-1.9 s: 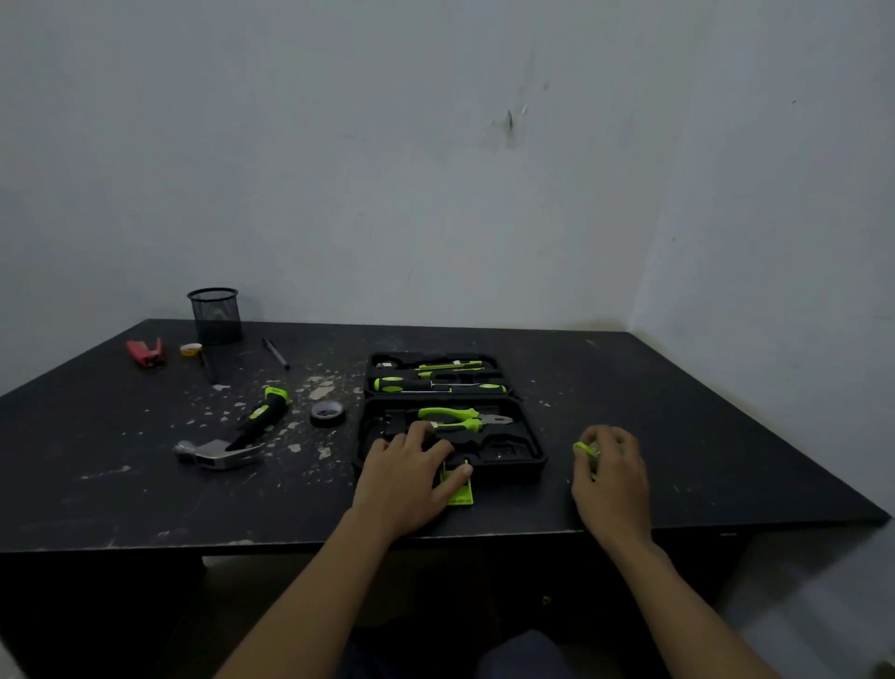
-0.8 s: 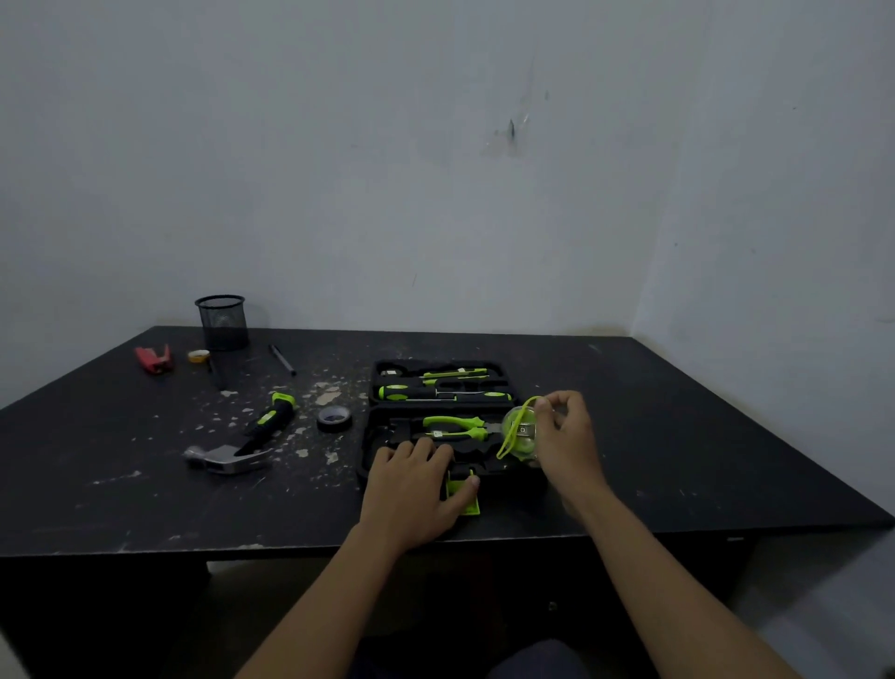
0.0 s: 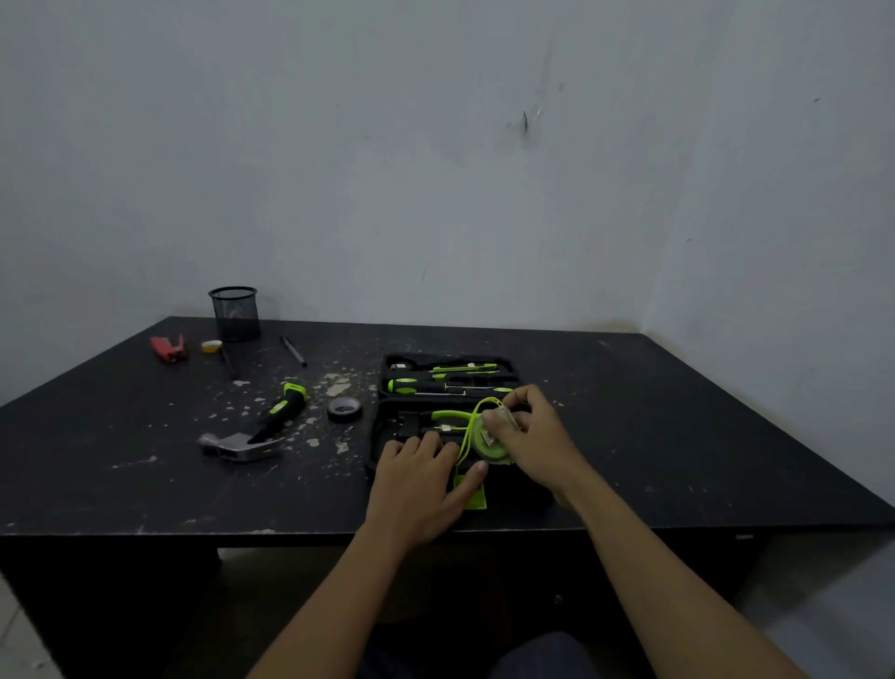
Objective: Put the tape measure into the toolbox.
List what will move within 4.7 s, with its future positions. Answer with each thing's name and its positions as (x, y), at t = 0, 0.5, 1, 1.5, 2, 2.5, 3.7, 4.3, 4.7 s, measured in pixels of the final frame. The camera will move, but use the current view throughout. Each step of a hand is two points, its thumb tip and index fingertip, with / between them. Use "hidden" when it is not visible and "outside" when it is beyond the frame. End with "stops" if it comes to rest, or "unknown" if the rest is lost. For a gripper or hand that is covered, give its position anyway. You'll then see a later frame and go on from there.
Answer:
green tape measure: (492, 437) (483, 453) (486, 451) (524, 424) (556, 415) (524, 433) (518, 447) stops
left hand: (480, 461)/(448, 466) (491, 473)/(455, 453) (491, 476)/(459, 445) (477, 463)/(449, 463) (474, 463)/(450, 463) (476, 459)/(454, 464) (477, 462)/(453, 467) (520, 440)/(500, 435) (521, 445)/(499, 438)
right hand: (485, 410)/(501, 410) (472, 430)/(467, 427) (468, 468)/(470, 426) (500, 443)/(528, 410) (530, 413)/(566, 409) (494, 451)/(507, 418) (507, 461)/(498, 432) (514, 440)/(520, 442) (519, 442)/(520, 441)

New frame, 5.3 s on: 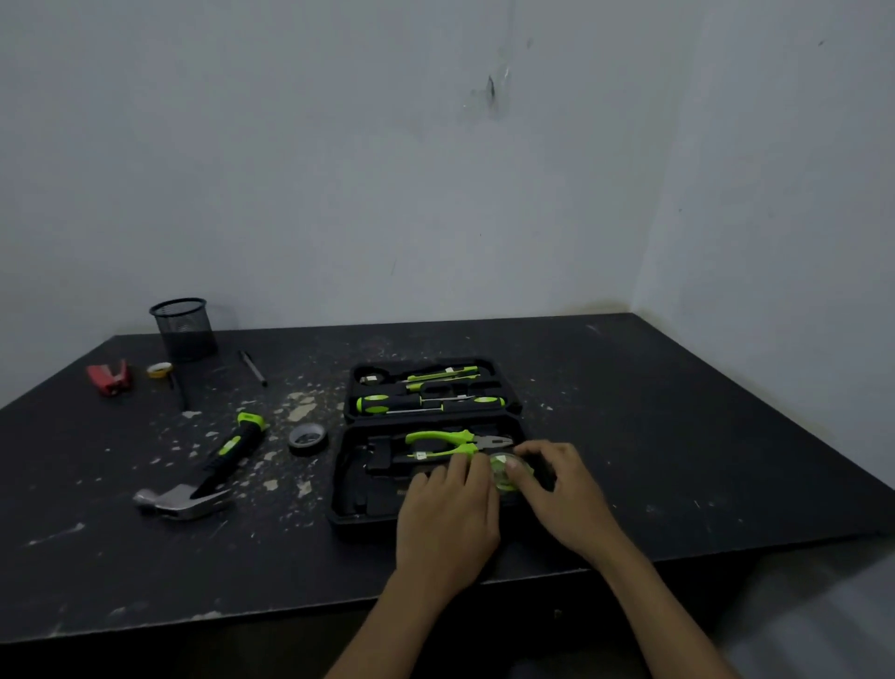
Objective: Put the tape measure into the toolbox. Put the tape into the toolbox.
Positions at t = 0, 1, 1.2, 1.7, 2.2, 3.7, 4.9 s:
black tape roll: (308, 438) (308, 438) (308, 438) (308, 438) (302, 437) (408, 355) (373, 377)
left hand: (492, 485)/(484, 481) (429, 484)/(419, 467) (366, 481)/(354, 460) (329, 509)/(323, 468) (292, 502)/(273, 478) (358, 392)/(354, 381) (358, 389)/(350, 374)
right hand: (508, 464)/(512, 453) (504, 450)/(523, 422) (500, 455)/(515, 424) (338, 470)/(332, 444) (300, 478)/(299, 431) (397, 364)/(405, 336) (359, 372)/(368, 362)

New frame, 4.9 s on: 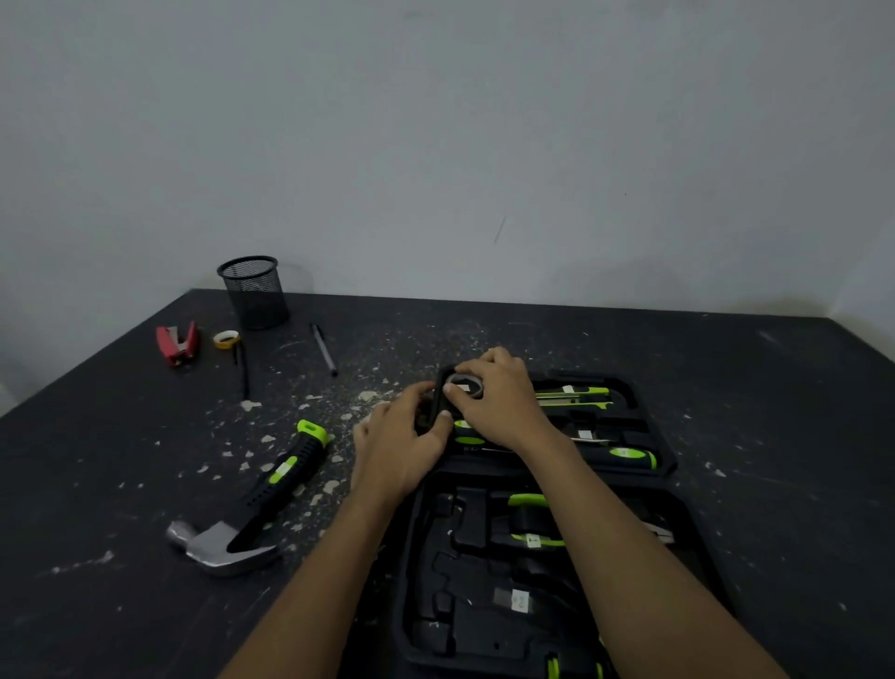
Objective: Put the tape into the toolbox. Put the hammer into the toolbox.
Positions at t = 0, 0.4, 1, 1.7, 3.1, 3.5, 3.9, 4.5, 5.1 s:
claw hammer with black and green handle: (266, 500) (266, 500) (266, 500) (266, 500) (265, 499) (302, 494) (468, 515) (521, 592) (506, 596)
left hand: (446, 408)/(435, 381) (442, 406)/(428, 396) (446, 408)/(431, 439) (436, 413)/(432, 425) (299, 515)/(260, 498) (320, 508)/(306, 469) (485, 540)/(491, 480) (519, 610)/(511, 525) (442, 631)/(438, 550)
right hand: (447, 381)/(458, 364) (450, 382)/(454, 369) (554, 426)/(574, 438) (590, 430)/(589, 440) (457, 547)/(453, 532) (469, 561)/(459, 550) (618, 488)/(596, 469) (565, 581)/(563, 556) (516, 600)/(537, 545)

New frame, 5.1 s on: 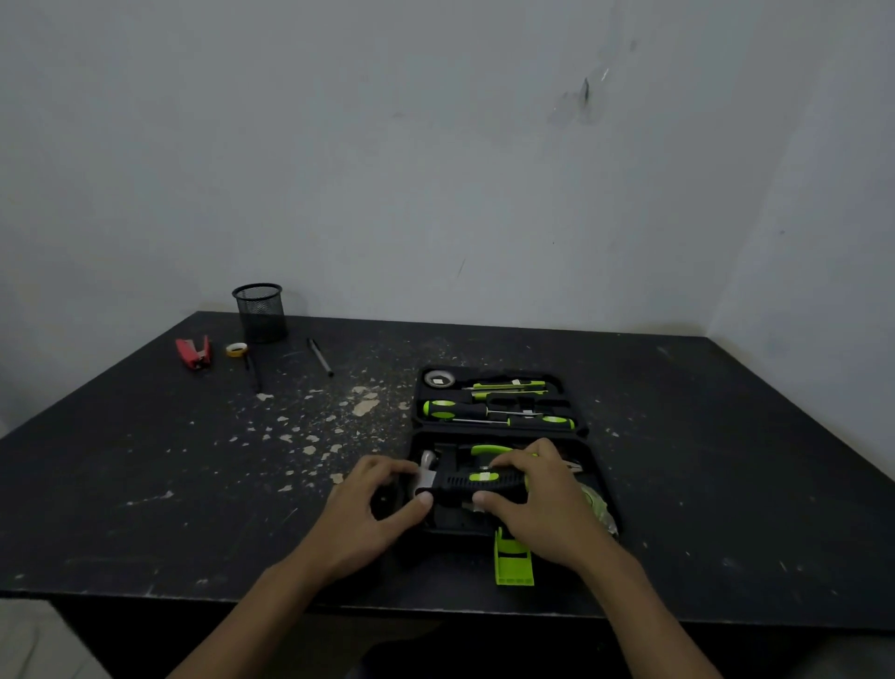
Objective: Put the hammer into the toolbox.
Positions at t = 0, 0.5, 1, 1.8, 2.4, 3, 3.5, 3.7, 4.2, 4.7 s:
claw hammer with black and green handle: (466, 482) (464, 488) (479, 491) (479, 499) (476, 506) (471, 509) (470, 517) (468, 518) (470, 507) (470, 510)
left hand: (427, 497)/(422, 468) (427, 483)/(424, 464) (483, 468)/(482, 474) (507, 446)/(499, 461) (518, 437)/(504, 447) (524, 450)/(509, 463) (526, 450)/(510, 460) (524, 449)/(508, 459) (514, 431)/(501, 439) (510, 439)/(500, 435)
right hand: (472, 492)/(487, 464) (490, 485)/(488, 475) (496, 496)/(500, 482) (523, 491)/(511, 476) (519, 494)/(534, 494) (521, 495)/(534, 498) (519, 508)/(543, 480) (518, 508)/(537, 494) (514, 502)/(539, 496) (517, 493)/(537, 490)

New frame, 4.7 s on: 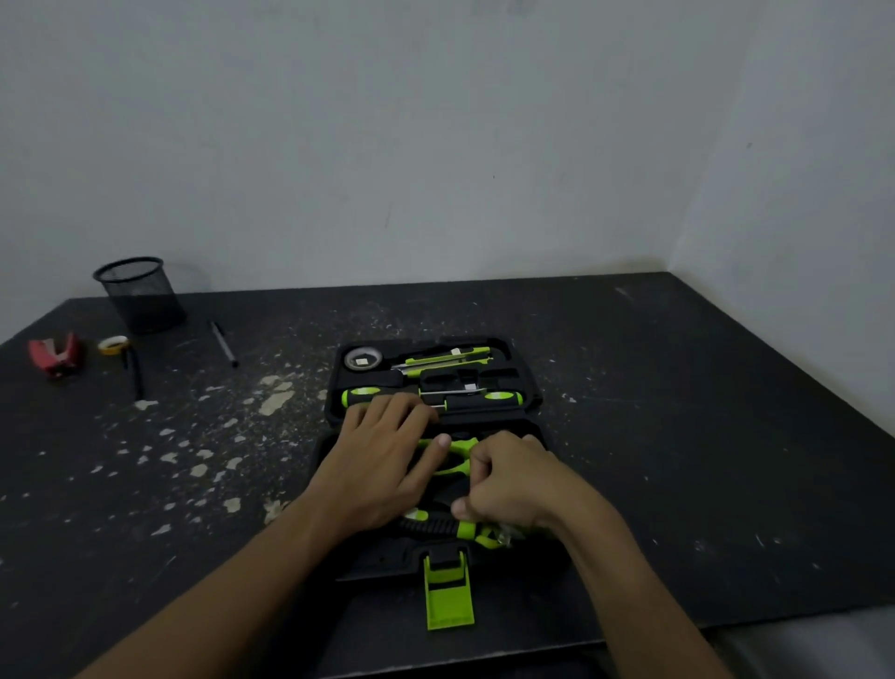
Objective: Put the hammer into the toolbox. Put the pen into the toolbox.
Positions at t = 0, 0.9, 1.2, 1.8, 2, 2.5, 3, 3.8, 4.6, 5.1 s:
claw hammer with black and green handle: (408, 519) (412, 523) (408, 499) stops
small black tester pen: hidden hidden hidden hidden hidden hidden (551, 350) (456, 354) (450, 360) (451, 361)
left hand: (443, 438)/(435, 429) (440, 447)/(437, 431) (440, 442)/(440, 428) (436, 415)/(430, 407) (398, 369)/(387, 369) (385, 375)/(368, 371) (389, 377)/(366, 364) stops
right hand: (454, 506)/(478, 498) (452, 496)/(480, 497) (443, 467)/(483, 491) (504, 361)/(524, 356) (499, 356)/(522, 346) (528, 362)/(521, 361) (537, 368)/(545, 364) (487, 367)/(464, 353) (481, 373)/(465, 364) (479, 375)/(464, 362)

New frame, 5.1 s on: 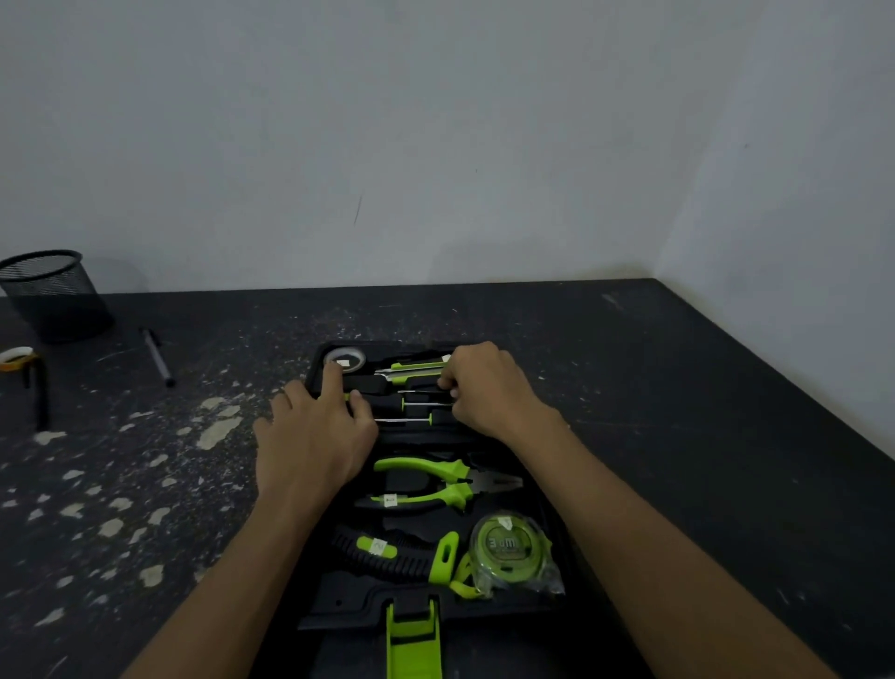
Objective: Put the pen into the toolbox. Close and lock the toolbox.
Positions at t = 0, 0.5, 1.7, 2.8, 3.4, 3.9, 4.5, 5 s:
small black tester pen: (434, 389) (426, 410) (426, 410) (426, 410) (426, 410) (426, 410) hidden hidden
black toolbox with green latch: (421, 459) (421, 459) (421, 459) (421, 459) (421, 459) (420, 458) (427, 516) (443, 578)
left hand: (352, 395)/(332, 374) (346, 409)/(321, 380) (344, 417)/(318, 380) (405, 415)/(400, 413) (405, 414)/(394, 415) (344, 385)/(289, 374) (215, 386)/(279, 392) (277, 600)/(267, 500)
right hand: (462, 393)/(444, 377) (443, 408)/(444, 391) (471, 405)/(469, 387) (421, 414)/(425, 397) (422, 411)/(422, 396) (503, 371)/(526, 367) (602, 369)/(563, 359) (608, 554)/(604, 475)

